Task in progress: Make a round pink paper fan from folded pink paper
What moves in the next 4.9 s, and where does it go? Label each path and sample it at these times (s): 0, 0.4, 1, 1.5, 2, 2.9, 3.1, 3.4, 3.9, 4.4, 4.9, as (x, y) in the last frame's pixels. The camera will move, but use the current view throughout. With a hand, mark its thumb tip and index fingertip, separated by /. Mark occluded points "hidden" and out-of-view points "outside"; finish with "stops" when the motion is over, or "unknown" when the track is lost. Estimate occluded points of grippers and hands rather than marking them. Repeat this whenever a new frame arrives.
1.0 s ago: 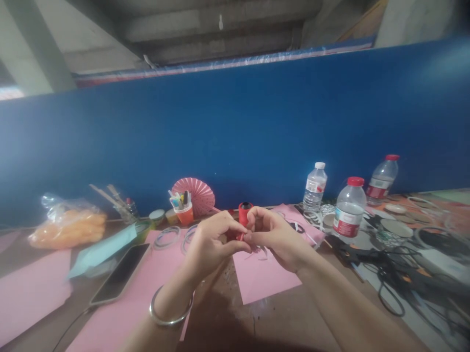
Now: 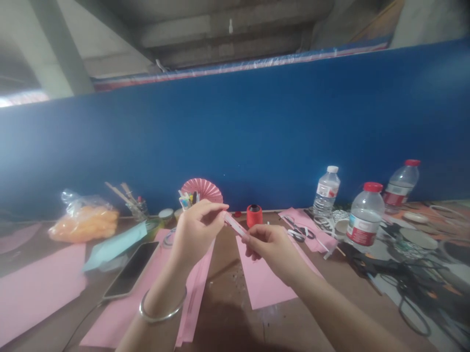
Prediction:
folded pink paper fan with handle: (237, 227) (234, 225) (230, 224) (225, 224) (233, 228) (236, 237) (236, 238) (250, 238) (247, 230) (254, 238) (255, 240)
white tape backing strip: (236, 226) (233, 224) (230, 223) (225, 223) (231, 221) (236, 236) (235, 237) (248, 233) (252, 230) (256, 236) (257, 238)
left hand: (223, 213)/(228, 210) (218, 211)/(223, 206) (213, 205)/(215, 201) (208, 202)/(210, 197) (232, 213)/(234, 210) (229, 219)/(226, 212) (233, 224)/(230, 218) (249, 234)/(250, 222) (246, 235)/(246, 221) (256, 243)/(256, 236) (258, 247)/(258, 239)
right hand: (243, 237)/(246, 248) (243, 233)/(247, 249) (242, 233)/(247, 250) (239, 238)/(242, 224) (239, 242)/(240, 248) (245, 248)/(251, 260) (247, 252)/(253, 263) (248, 248)/(252, 262) (266, 238)/(257, 228) (269, 236)/(256, 240) (269, 238)/(258, 243)

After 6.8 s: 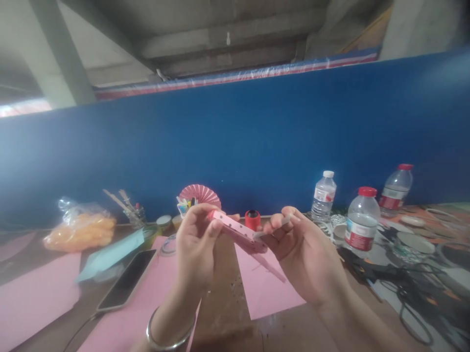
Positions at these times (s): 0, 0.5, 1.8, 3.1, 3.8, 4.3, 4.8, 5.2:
folded pink paper fan with handle: (239, 233) (207, 218) (241, 237) (238, 236) (243, 240) (242, 241) (242, 241) (242, 247)
white tape backing strip: (276, 226) (303, 205) hidden hidden hidden hidden hidden hidden
left hand: (219, 219)/(213, 211) (179, 203)/(177, 199) (218, 212)/(221, 211) (215, 210)/(216, 209) (223, 214)/(226, 212) (222, 214)/(224, 210) (224, 214)/(225, 210) (230, 219)/(230, 213)
right hand: (291, 213)/(295, 223) (300, 204)/(300, 208) (267, 249)/(263, 246) (269, 241)/(263, 233) (271, 244)/(266, 239) (264, 247)/(269, 251) (259, 256)/(261, 243) (258, 277)/(240, 239)

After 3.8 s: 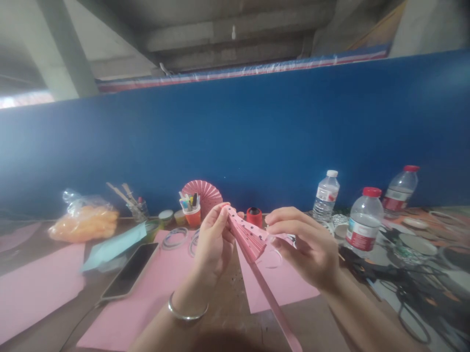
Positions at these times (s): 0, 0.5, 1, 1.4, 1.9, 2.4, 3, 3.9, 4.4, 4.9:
folded pink paper fan with handle: (247, 236) (245, 236) (245, 236) (245, 242) (241, 234) (238, 234) (231, 229) (238, 227) (238, 232) (247, 238)
small pink paper sheet: (308, 231) (308, 231) (308, 231) (308, 231) (308, 231) (308, 231) (308, 231) (298, 226) (300, 235) (295, 231)
left hand: (227, 209)/(229, 207) (226, 209)/(227, 206) (227, 210)/(229, 205) (233, 215)/(233, 208) (221, 207)/(222, 204) (221, 207)/(224, 207) (214, 203)/(218, 202) (226, 226)/(222, 224) (226, 234)/(224, 231) (234, 244)/(235, 240)
right hand: (275, 239)/(271, 234) (267, 243)/(272, 246) (262, 252)/(264, 239) (261, 271)/(243, 234) (249, 249)/(240, 229) (256, 243)/(249, 245) (262, 220)/(244, 238) (309, 231)/(308, 229) (304, 229)/(306, 229) (302, 231)/(299, 225)

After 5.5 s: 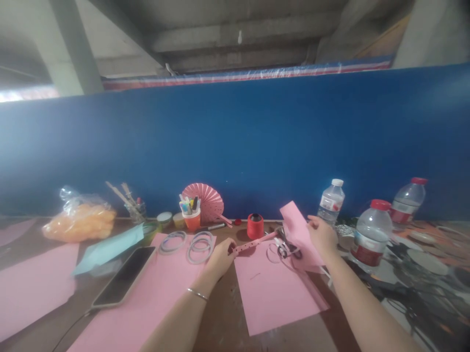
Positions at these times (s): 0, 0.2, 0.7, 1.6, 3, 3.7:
folded pink paper fan with handle: (248, 245) (247, 244) (246, 248) (244, 254) stops
small pink paper sheet: (301, 233) (310, 212) (261, 265) (262, 306) (269, 301) (271, 295)
left hand: (235, 253)/(236, 249) (233, 250)/(234, 249) (234, 250)/(236, 234) (239, 295)/(249, 287) (252, 303)/(259, 300) (250, 301)/(259, 300)
right hand: (312, 225)/(309, 217) (327, 212)/(325, 204) (270, 246)/(268, 248) (271, 289)/(265, 286) (286, 297)/(279, 301) (291, 295)/(283, 289)

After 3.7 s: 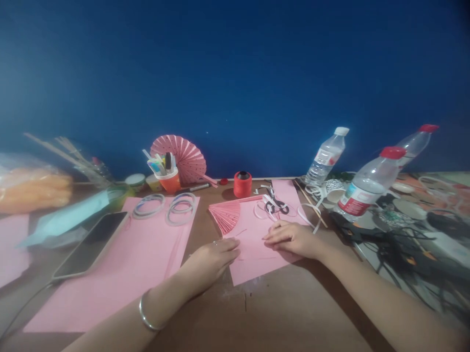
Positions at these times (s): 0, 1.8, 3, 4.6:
left hand: (231, 258)/(241, 256) (209, 250)/(205, 258) (239, 281)/(244, 256) (229, 264)/(227, 250)
right hand: (273, 248)/(265, 244) (288, 250)/(269, 245) (257, 262)/(240, 251) (275, 250)/(270, 247)

